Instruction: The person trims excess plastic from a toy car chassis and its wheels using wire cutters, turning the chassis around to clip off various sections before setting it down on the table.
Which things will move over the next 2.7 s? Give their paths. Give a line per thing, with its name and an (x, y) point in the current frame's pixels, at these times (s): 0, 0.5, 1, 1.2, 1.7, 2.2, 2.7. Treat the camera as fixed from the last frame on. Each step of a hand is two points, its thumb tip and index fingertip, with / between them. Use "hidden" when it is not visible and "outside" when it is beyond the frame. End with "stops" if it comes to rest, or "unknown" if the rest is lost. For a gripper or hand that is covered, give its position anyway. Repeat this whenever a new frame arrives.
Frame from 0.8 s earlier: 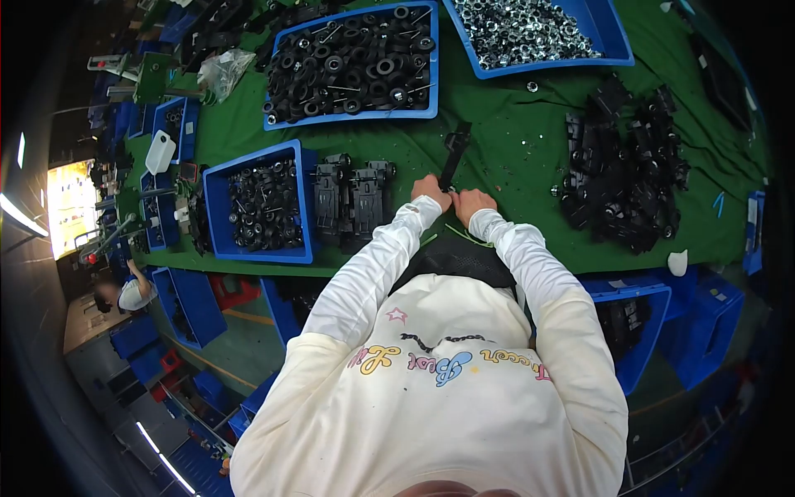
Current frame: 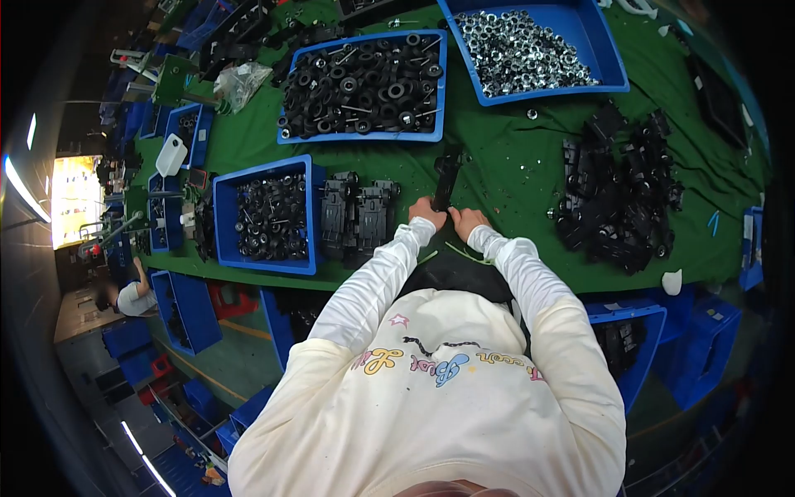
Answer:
black toy car chassis: (445, 181) (441, 178) (444, 175) (446, 177) (426, 181) (400, 198) (376, 203)
blue-handled wire cutters: hidden hidden hidden hidden hidden (459, 200) (416, 209)
left hand: (446, 210)/(437, 202) (444, 210)/(436, 203) (450, 209)/(440, 205) (456, 208)/(441, 206) (433, 214)/(427, 205) (425, 225)/(420, 222) (407, 232)/(403, 231)
right hand: (453, 207)/(463, 218) (453, 210)/(466, 215) (453, 212)/(466, 218) (455, 209)/(467, 216) (456, 196)/(466, 211) (452, 207)/(459, 197) (420, 216)/(419, 195)

